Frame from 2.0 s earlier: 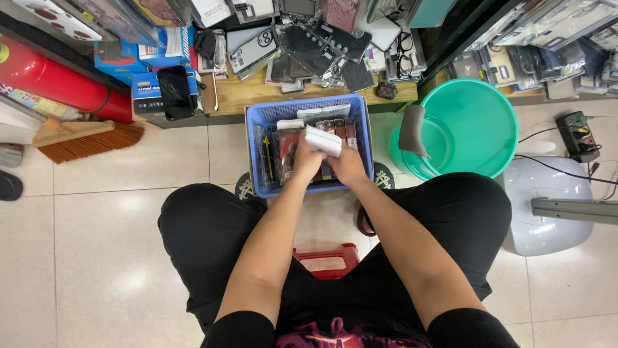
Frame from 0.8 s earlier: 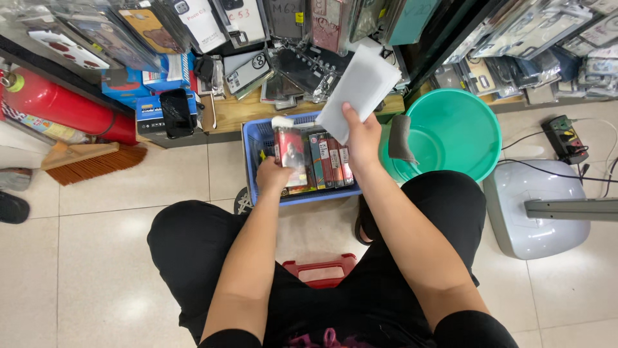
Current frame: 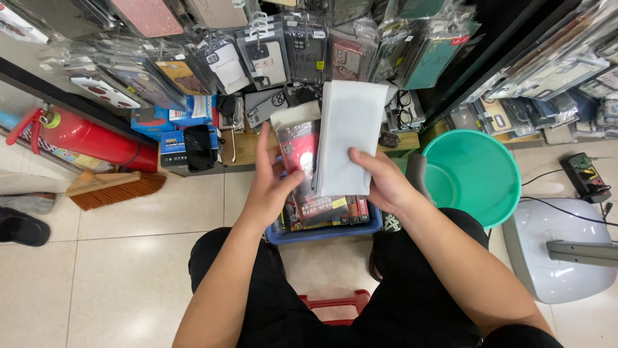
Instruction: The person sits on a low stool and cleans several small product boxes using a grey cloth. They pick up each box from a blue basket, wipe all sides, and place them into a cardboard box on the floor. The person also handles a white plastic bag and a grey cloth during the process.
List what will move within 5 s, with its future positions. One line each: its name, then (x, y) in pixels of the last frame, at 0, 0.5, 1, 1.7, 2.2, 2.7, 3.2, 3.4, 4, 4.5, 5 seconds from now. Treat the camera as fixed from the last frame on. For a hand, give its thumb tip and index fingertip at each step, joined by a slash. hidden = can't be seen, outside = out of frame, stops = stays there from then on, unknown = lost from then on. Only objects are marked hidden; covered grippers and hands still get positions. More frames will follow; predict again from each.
stack of white sleeves: (350, 138) (335, 168) (388, 135) (372, 134) (362, 146) (358, 148) (357, 156) (355, 158) (350, 176) (355, 166) (353, 174)
red and black tempered glass box: (303, 164) (287, 195) (302, 197) (318, 222) (318, 227) (320, 229) (318, 231) (317, 230) (283, 196) (287, 217) (288, 217)
left hand: (307, 173)/(268, 128) (282, 170)/(273, 160) (310, 195)/(290, 178) (333, 209)/(313, 182) (331, 206)/(313, 182) (330, 196)/(319, 173) (332, 209)/(315, 180) (330, 206)/(311, 179) (305, 202)/(290, 180) (313, 209)/(295, 185) (309, 213)/(301, 181)
right hand: (352, 148)/(338, 149) (334, 184)/(323, 176) (384, 163)/(368, 139) (357, 163)/(355, 145) (343, 182)/(346, 164) (338, 194)/(344, 179) (339, 200)/(348, 168) (334, 198)/(343, 166) (360, 195)/(369, 170) (367, 173)/(377, 154) (369, 188)/(370, 165)

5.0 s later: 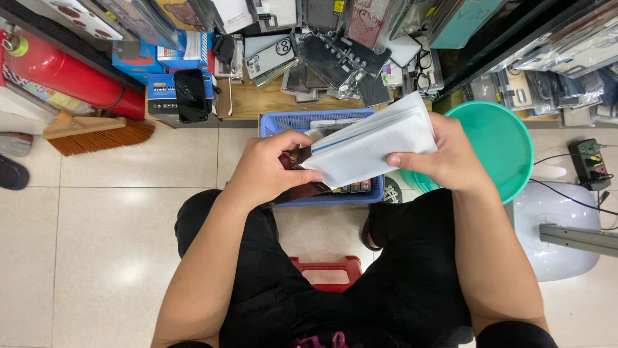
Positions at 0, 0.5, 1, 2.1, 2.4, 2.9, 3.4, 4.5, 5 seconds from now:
stack of white sleeves: (372, 143) (371, 141) (355, 139) (358, 149) (355, 145) (345, 145) (327, 142) (337, 148) (333, 151)
red and black tempered glass box: (297, 186) (294, 186) (301, 176) (314, 178) (318, 180) (311, 175) (304, 170) (324, 182) (325, 184)
left hand: (319, 183)/(313, 146) (320, 169)/(295, 122) (314, 194)/(292, 130) (324, 193)/(327, 130) (331, 198)/(324, 131) (330, 201)/(312, 126) (323, 181)/(299, 119) (334, 181)/(330, 147) (340, 185)/(325, 143)
right hand: (388, 160)/(393, 135) (388, 147)/(396, 126) (370, 142)/(376, 128) (357, 132)/(370, 135) (360, 135)/(364, 114) (350, 179)/(351, 124) (347, 167)/(347, 150) (335, 167)/(337, 143) (336, 169)/(341, 130)

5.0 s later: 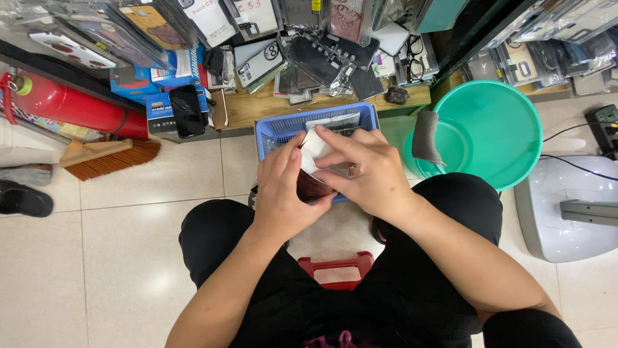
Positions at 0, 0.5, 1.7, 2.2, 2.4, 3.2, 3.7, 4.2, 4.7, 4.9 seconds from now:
stack of white sleeves: (314, 153) hidden (277, 137) (306, 168) hidden hidden hidden hidden hidden hidden
red and black tempered glass box: (309, 186) (275, 162) (291, 166) (315, 201) (313, 200) (312, 208) (281, 174) (281, 168) (271, 165) (275, 158)
left hand: (329, 185)/(299, 146) (252, 135)/(220, 115) (289, 163)/(236, 141) (299, 175)/(284, 176) (297, 175)/(271, 162) (308, 168)/(300, 163) (258, 143)/(248, 132) (278, 151)/(239, 121) (244, 144)/(283, 122) (250, 141)/(286, 117)
right hand: (320, 170)/(316, 131) (342, 133)/(325, 127) (315, 172)/(320, 125) (336, 166)/(323, 163) (328, 168)/(341, 144) (331, 152)/(323, 159) (292, 184)/(292, 181) (340, 172)/(332, 135) (445, 134)/(434, 145) (437, 136)/(435, 137)

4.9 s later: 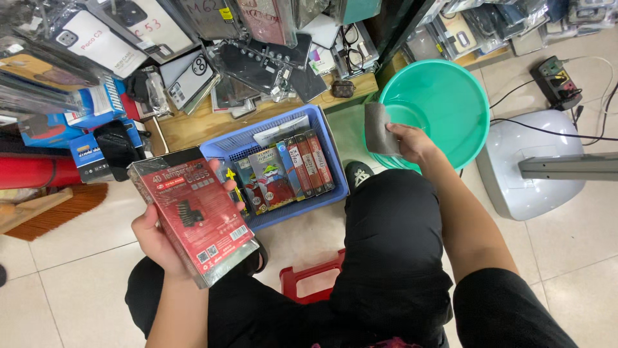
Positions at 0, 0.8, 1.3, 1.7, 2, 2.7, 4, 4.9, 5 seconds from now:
red and black tempered glass box: (193, 215) (205, 211) (185, 223) (247, 271) (192, 219) (243, 272) (233, 251) (247, 270) (246, 258)
grey cloth: (380, 129) (201, 258) (198, 263) (228, 193) (228, 270) (241, 222) (277, 233) (263, 225) (282, 197)
left hand: (154, 206)/(198, 163) (167, 208)/(216, 170) (146, 209)/(171, 189) (225, 247)/(239, 182) (141, 208)/(179, 179) (252, 274)/(222, 186) (255, 294)/(226, 239) (261, 310)/(244, 247) (255, 309)/(239, 235)
right hand: (388, 125)/(387, 125) (223, 307)/(187, 265) (210, 333)/(166, 288) (246, 205)/(215, 164) (239, 338)/(200, 284) (254, 275)/(223, 205) (303, 294)/(261, 222) (273, 257)/(248, 217) (286, 198)/(266, 199)

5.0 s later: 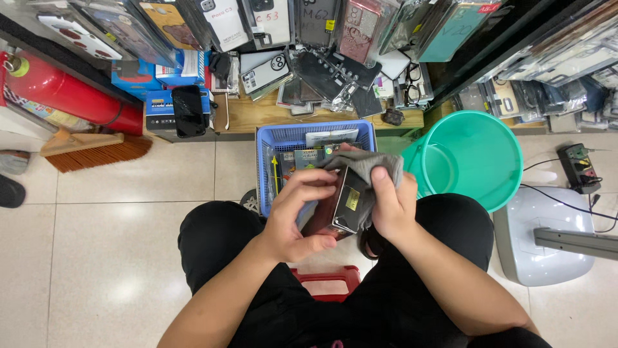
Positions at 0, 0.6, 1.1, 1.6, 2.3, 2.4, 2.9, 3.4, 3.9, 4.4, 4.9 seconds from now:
red and black tempered glass box: (338, 205) (262, 176) (323, 212) (287, 181) (321, 206) (325, 209) (278, 167) (333, 225) (305, 204) (311, 229) (288, 175)
grey cloth: (369, 169) (327, 235) (358, 172) (344, 210) (355, 163) (359, 159) (296, 228) (337, 155) (334, 198) (319, 167) (300, 214)
left hand: (339, 246)/(334, 186) (230, 149)/(254, 127) (310, 190)/(312, 154) (258, 150)/(283, 156) (312, 178)/(305, 141) (315, 179)/(307, 142) (252, 148)/(245, 118) (326, 191)/(335, 163) (293, 155)/(299, 146) (310, 166)/(319, 149) (272, 148)/(265, 132)
right hand: (379, 168)/(353, 169) (338, 271)/(316, 216) (366, 201)/(354, 148) (359, 245)/(332, 198) (362, 186)/(348, 145) (364, 171)/(349, 133) (291, 284)/(265, 245) (349, 167)/(333, 136) (359, 264)/(320, 209) (323, 200)/(309, 166) (314, 272)/(293, 226)

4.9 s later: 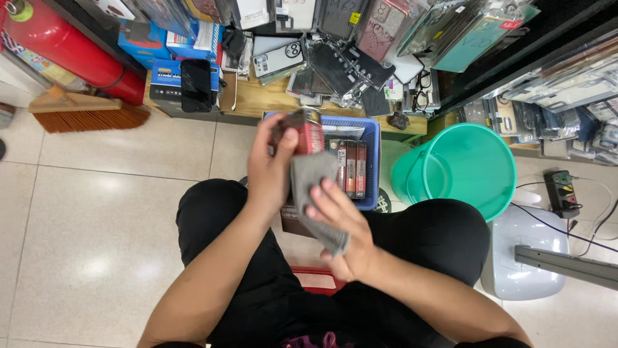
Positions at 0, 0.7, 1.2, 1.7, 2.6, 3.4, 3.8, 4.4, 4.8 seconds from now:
red and black tempered glass box: (303, 159) (339, 200) (282, 157) (308, 230) (290, 161) (314, 203) (309, 187) (313, 199) (318, 184)
grey cloth: (316, 198) (374, 154) (294, 205) (321, 172) (298, 208) (349, 163) (362, 151) (346, 174) (365, 166)
left hand: (293, 129)/(285, 113) (328, 168)/(291, 122) (262, 137)/(263, 108) (286, 150)/(324, 144) (247, 120)/(282, 113) (338, 186)/(321, 130) (275, 138)/(307, 119) (337, 200)/(320, 135) (304, 181)/(312, 124)
right hand: (325, 257)/(307, 210) (384, 165)/(358, 136) (301, 270)/(274, 228) (300, 235)/(306, 173) (292, 255)/(280, 215) (357, 197)/(334, 156) (400, 155)/(372, 154) (344, 219)/(329, 168) (386, 155)/(356, 163)

